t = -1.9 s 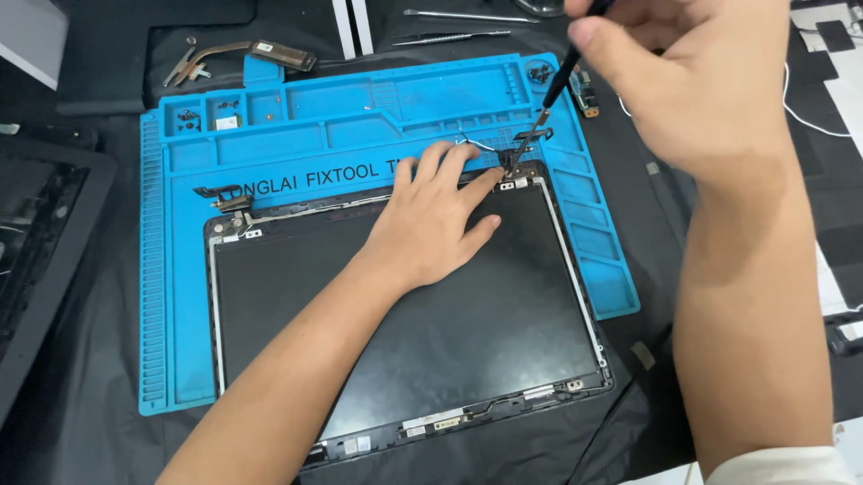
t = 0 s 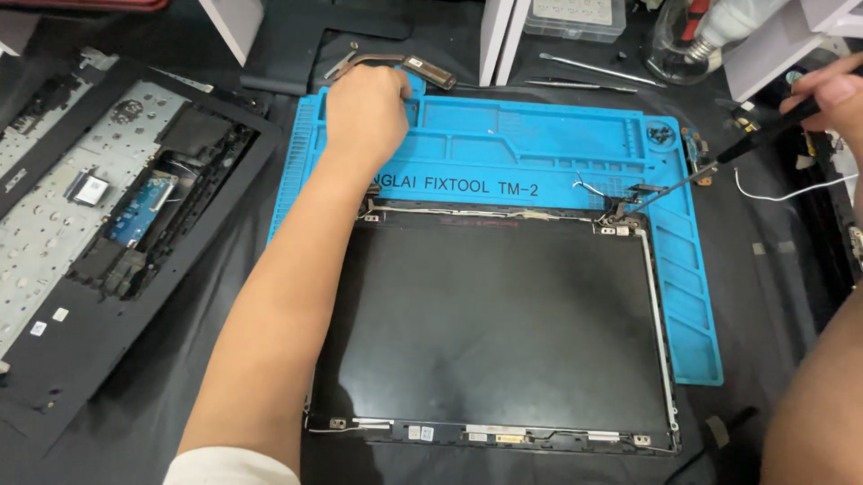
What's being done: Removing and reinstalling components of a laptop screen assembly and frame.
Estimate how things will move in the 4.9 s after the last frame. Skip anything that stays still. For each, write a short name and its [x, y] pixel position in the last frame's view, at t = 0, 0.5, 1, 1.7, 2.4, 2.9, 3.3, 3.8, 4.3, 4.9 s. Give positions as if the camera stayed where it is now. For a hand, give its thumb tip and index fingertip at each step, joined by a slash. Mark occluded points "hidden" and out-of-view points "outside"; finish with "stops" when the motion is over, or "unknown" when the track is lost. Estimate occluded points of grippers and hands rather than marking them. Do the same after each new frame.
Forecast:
black precision screwdriver with blue cap: [735, 151] [750, 122] [803, 122] [862, 331] [846, 432] [815, 446] [836, 453] [839, 449] [841, 435] [844, 437]
right hand: [826, 94]/[804, 113] [860, 78]/[828, 78] outside/[862, 103] outside outside [833, 433]/outside outside outside outside outside

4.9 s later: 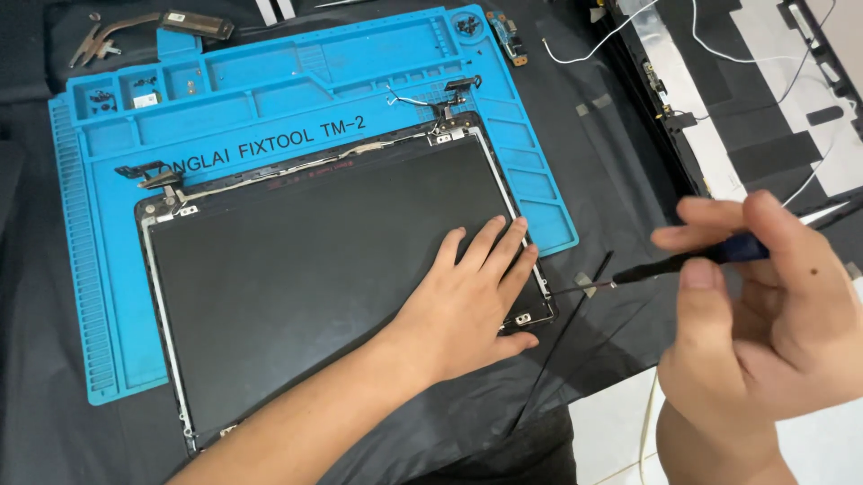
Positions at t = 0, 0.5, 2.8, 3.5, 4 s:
black precision screwdriver with blue cap: [634, 273] [620, 284] hidden [655, 268] [641, 270]
laptop hinge with long silver bracket: [500, 185] [500, 185] [500, 185] [520, 170] [550, 125]
left hand: [532, 342]/[525, 248] [533, 338]/[526, 246] [215, 40]/[203, 24] [467, 71]/[453, 72] [411, 65]/[399, 70]
right hand: [690, 258]/[750, 211] [651, 276]/[715, 254] unknown

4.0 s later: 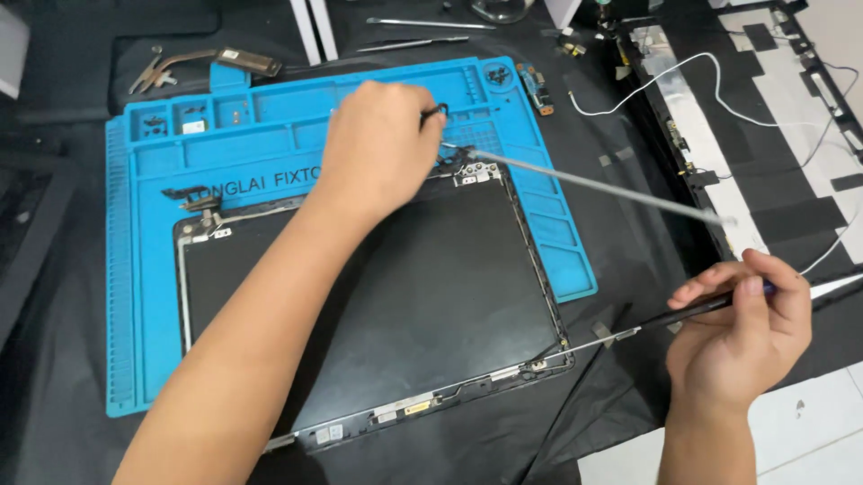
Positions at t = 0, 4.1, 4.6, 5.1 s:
black precision screwdriver with blue cap: [658, 319] [413, 208] [23, 213] [41, 208]
laptop hinge with long silver bracket: [566, 176] outside stops
left hand: [438, 115]/[426, 119] [213, 292]/[180, 262] [205, 300]/[173, 258] [209, 299]/[175, 257]
right hand: [751, 282]/[744, 274] [444, 181]/[426, 167] outside [6, 141]/outside

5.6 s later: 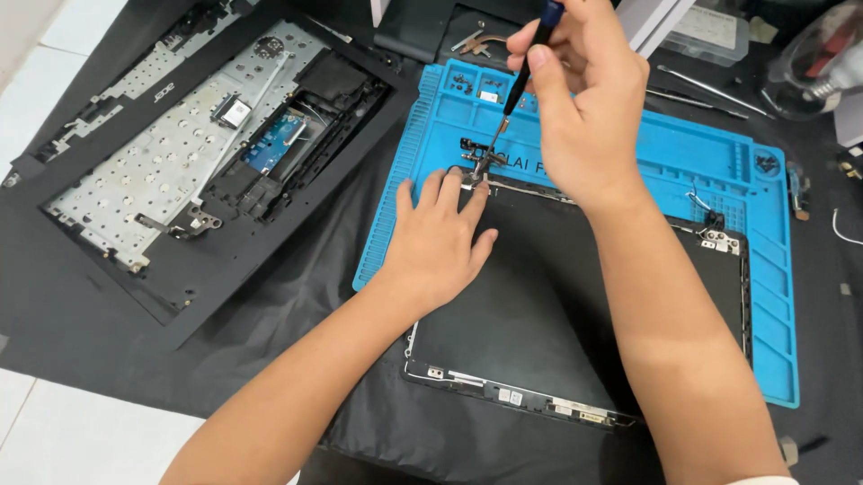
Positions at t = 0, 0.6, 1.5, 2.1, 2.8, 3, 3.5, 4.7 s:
black precision screwdriver with blue cap: [514, 97] [491, 107] [501, 110] [505, 97] [510, 97] [508, 104] stops
right hand: [536, 48]/outside [482, 51]/[493, 4] [496, 46]/[512, 8] [521, 43]/[527, 15] [517, 32]/[535, 5] [501, 47]/outside [516, 42]/outside [495, 59]/outside

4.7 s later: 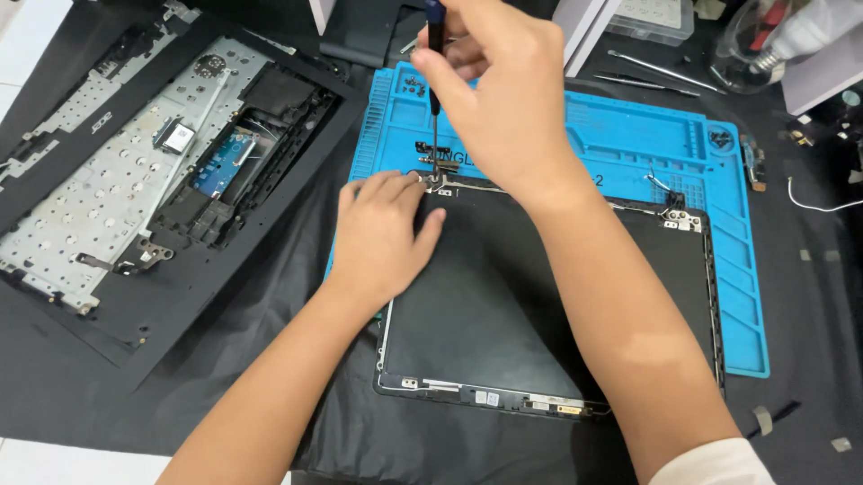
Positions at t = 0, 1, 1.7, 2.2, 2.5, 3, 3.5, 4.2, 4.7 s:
black precision screwdriver with blue cap: [434, 101] [509, 74] [653, 159] [645, 165] [643, 168] [641, 166] [640, 167] [640, 168] [649, 161]
left hand: [442, 218]/[421, 184] [429, 197]/[425, 191] [456, 160]/[452, 157] [488, 93]/[475, 89] [483, 90]/[485, 89] [474, 133]/[479, 131] [475, 122]/[476, 125] [475, 93]/[479, 96] [446, 140]/[443, 141]
right hand: [417, 56]/outside [552, 4]/outside [699, 121]/[721, 85] [685, 128]/[704, 93] [683, 129]/[702, 93] [678, 128]/[695, 91] [676, 129]/[692, 92] [677, 130]/[694, 94] [695, 122]/[719, 83]

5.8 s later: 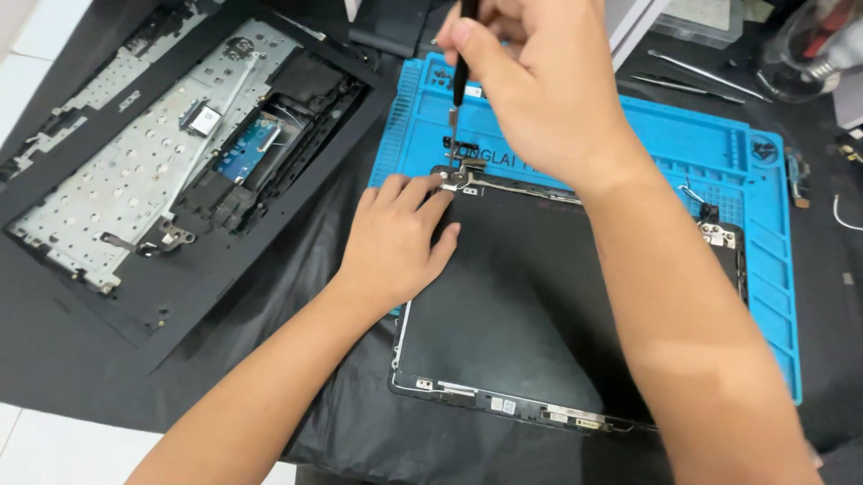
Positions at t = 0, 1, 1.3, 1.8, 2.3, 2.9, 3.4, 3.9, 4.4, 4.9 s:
black precision screwdriver with blue cap: [458, 89] [460, 102] [467, 97] [471, 96] [463, 100] [466, 101] [469, 95] [463, 106] stops
right hand: [459, 30]/[453, 39] [461, 45]/[463, 30] [473, 42]/[472, 33] [478, 42]/[478, 48] [472, 48]/[464, 29] [457, 46]/[473, 41] [465, 39]/[473, 44] [461, 57]/outside [455, 66]/[484, 20] [454, 73]/[475, 31]

